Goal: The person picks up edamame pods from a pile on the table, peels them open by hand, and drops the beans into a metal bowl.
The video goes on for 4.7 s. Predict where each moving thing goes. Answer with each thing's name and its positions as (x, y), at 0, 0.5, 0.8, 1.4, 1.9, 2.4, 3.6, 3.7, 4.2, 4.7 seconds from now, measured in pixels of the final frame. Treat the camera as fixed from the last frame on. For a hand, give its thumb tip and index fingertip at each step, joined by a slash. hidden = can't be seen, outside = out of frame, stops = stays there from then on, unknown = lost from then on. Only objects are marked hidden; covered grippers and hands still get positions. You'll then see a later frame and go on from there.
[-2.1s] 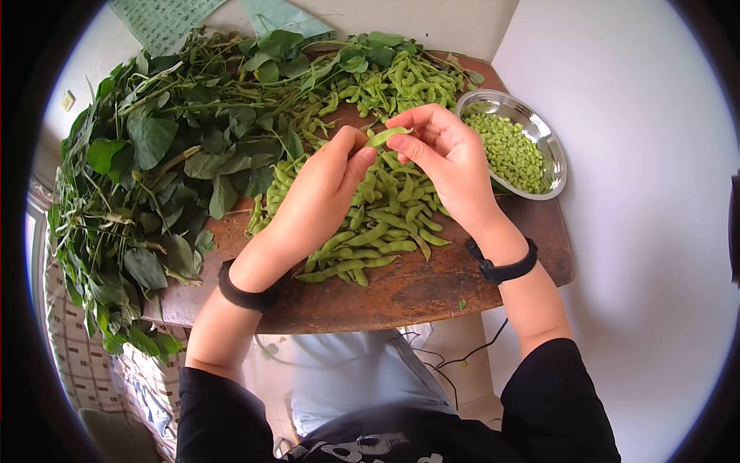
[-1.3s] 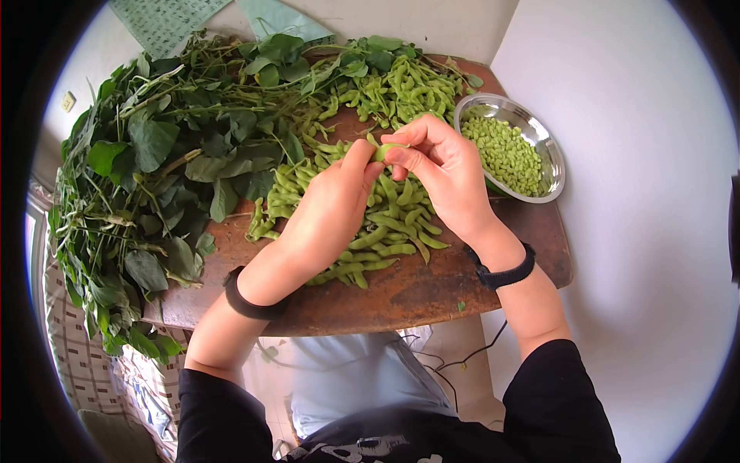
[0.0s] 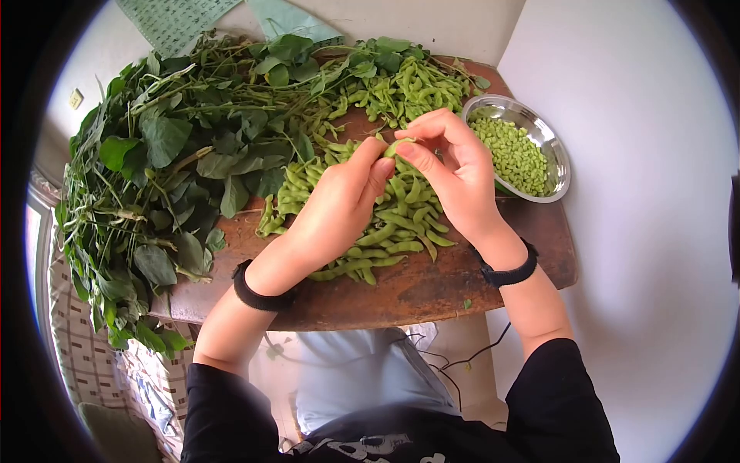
green edamame pod: (397, 146) (389, 145) (380, 156) (396, 152) (404, 156) (390, 152) (394, 142) stops
left hand: (391, 167)/(381, 165) (383, 162)/(367, 166) (381, 167)/(366, 175) (391, 169)/(383, 179) (403, 167)/(398, 162) (385, 149)/(379, 185) (395, 177)/(381, 176) stops
right hand: (403, 148)/(413, 144) (400, 145)/(415, 139) (387, 162)/(406, 159) (397, 159)/(396, 145) (406, 159)/(421, 158) (397, 167)/(403, 153) (403, 168)/(402, 139) (403, 168)/(403, 139) (402, 170)/(398, 142) (400, 168)/(395, 144)

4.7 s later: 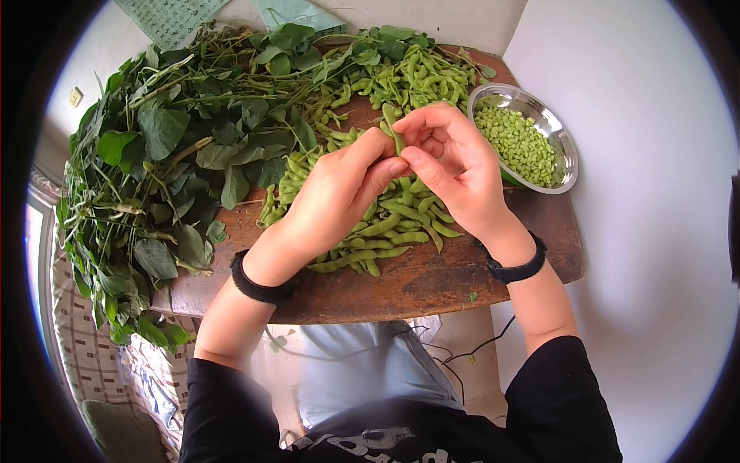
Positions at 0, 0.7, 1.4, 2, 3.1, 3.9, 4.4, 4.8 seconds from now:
green edamame pod: (394, 131) (405, 127) (410, 124) (406, 136) (409, 136) (403, 141) stops
left hand: (400, 167)/(386, 161) (380, 148)/(371, 170) (383, 134)/(387, 122) (400, 158)/(398, 138) (402, 152)/(406, 178) (402, 154)/(398, 152) (395, 142)/(392, 173) (390, 152)/(391, 169)
right hand: (405, 154)/(400, 129) (415, 131)/(414, 87) (407, 134)/(410, 118) (414, 136)/(413, 124) (413, 147)/(418, 139) (414, 142)/(421, 139) (408, 151)/(417, 143) (410, 145)/(417, 137)

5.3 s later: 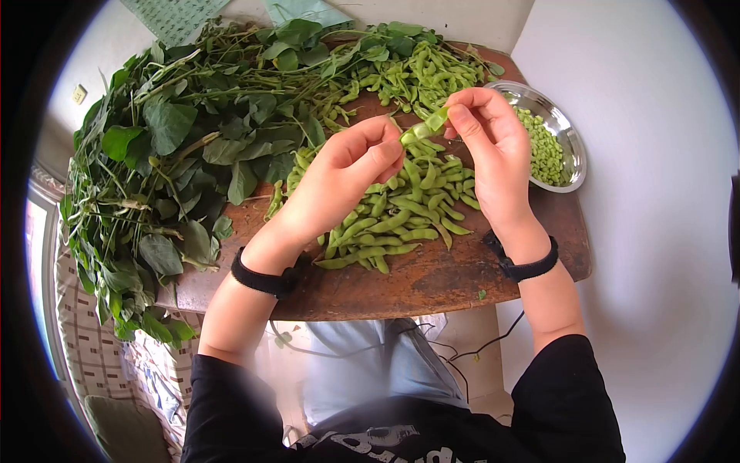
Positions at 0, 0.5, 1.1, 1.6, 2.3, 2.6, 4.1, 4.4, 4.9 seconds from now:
green edamame pod: (424, 126) (420, 124) (400, 129) (414, 140) (409, 138) (423, 131) (388, 112) (387, 117) (398, 127)
left hand: (401, 147)/(393, 161) (397, 140)/(392, 159) (397, 144)/(391, 148) (404, 155)/(399, 153) (400, 151)/(401, 159) (403, 148)/(409, 159) (385, 126)/(394, 132) (386, 130)/(391, 139) (393, 141)/(396, 139)
right hand: (454, 108)/(452, 104) (512, 91)/(528, 82) (410, 139)/(408, 122) (421, 129)/(412, 126) (424, 138)/(423, 122) (423, 138)/(436, 121) (389, 95)/(386, 99) (398, 116)/(397, 111) (404, 122)/(393, 118)

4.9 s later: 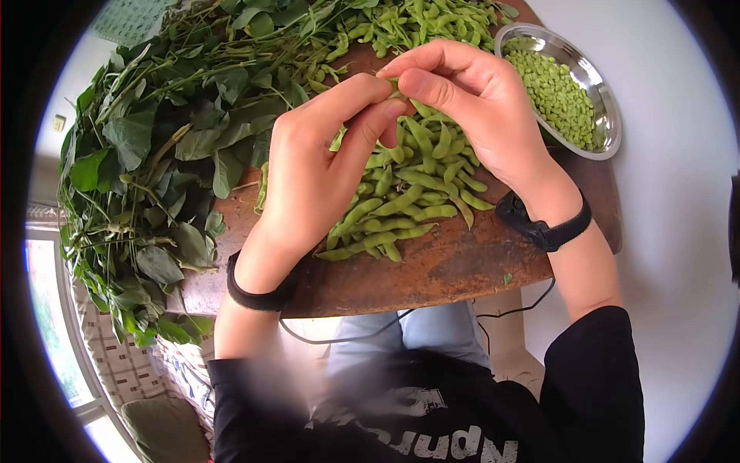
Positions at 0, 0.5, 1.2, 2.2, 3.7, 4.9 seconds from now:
green edamame pod: (395, 89) (404, 77) (406, 85) (375, 72) (290, 52) hidden
left hand: (391, 108)/(394, 105) (395, 109)/(399, 106) (401, 110)/(409, 114) (366, 93)/(377, 96) (250, 55)/(289, 50) (388, 103)/(373, 105)
right hand: (403, 83)/(387, 77) (418, 57)/(411, 63) (419, 59)/(411, 64) (526, 18)/(531, 14) (364, 95)/(359, 85) (406, 68)/(410, 71)

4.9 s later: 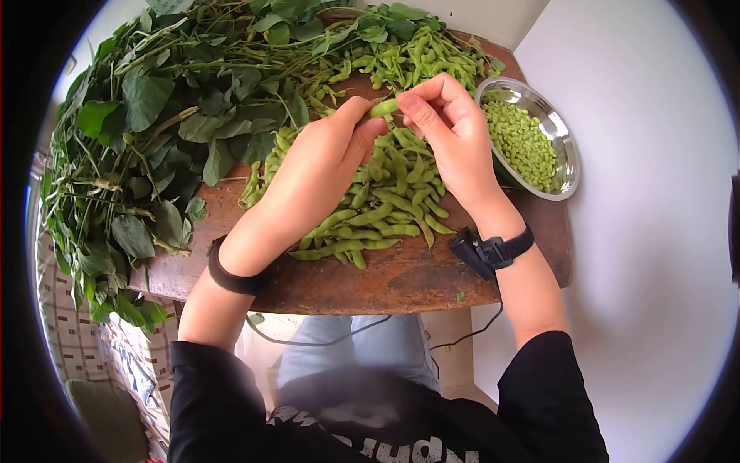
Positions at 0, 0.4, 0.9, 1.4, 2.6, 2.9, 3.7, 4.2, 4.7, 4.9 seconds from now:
green edamame pod: (385, 108) (383, 112) (399, 113) (405, 117) (392, 122) (395, 118) (376, 154) (371, 153) (366, 146) (371, 152)
left hand: (382, 127)/(368, 127) (380, 126)/(360, 136) (390, 123)/(376, 155) (398, 138)/(390, 131) (394, 135)/(409, 129) (389, 119)/(399, 137) (388, 118)/(407, 153) (377, 107)/(398, 144) (368, 116)/(387, 144) (373, 119)/(392, 155)
right hand: (403, 101)/(404, 105) (394, 108)/(394, 111) (407, 107)/(402, 104) (401, 122)/(400, 108) (430, 89)/(404, 104) (413, 94)/(404, 109) (394, 108)/(392, 113) (379, 128)/(375, 99) (382, 128)/(369, 102) (384, 129)/(367, 108)

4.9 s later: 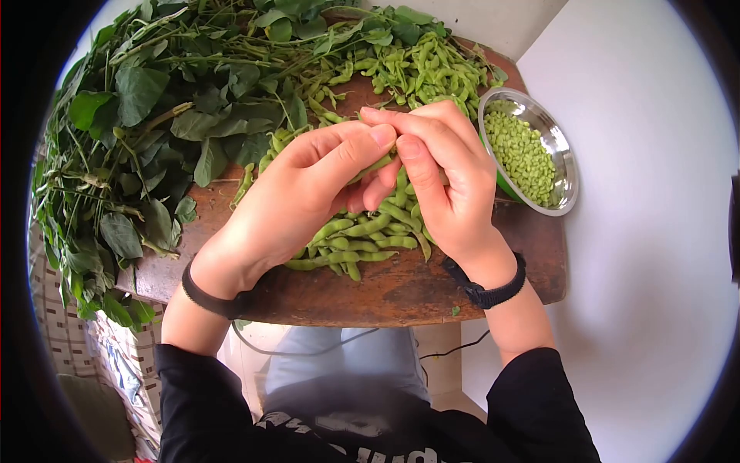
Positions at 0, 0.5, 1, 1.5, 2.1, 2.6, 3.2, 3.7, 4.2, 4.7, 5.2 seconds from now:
green edamame pod: (377, 164) (392, 163) (391, 164) (418, 159) (407, 153) (393, 164) (385, 146) (397, 138) (391, 129) (389, 115) (355, 89)
left hand: (381, 130)/(398, 168) (391, 127)/(400, 183) (392, 135)/(395, 186) (405, 148)/(408, 204) (401, 147)/(414, 188) (401, 142)/(403, 184) (380, 126)/(387, 173) (381, 124)/(399, 175) (363, 115)/(386, 144) (364, 105)/(382, 142) (329, 82)/(350, 129)
right hand: (392, 141)/(375, 116) (400, 142)/(388, 114) (399, 143)/(384, 119) (436, 135)/(402, 125) (410, 163)/(391, 118) (428, 114)/(414, 105) (454, 104)/(444, 94) (417, 132)/(421, 121) (414, 131)/(417, 122) (412, 142)/(418, 135) (425, 152)/(431, 119)

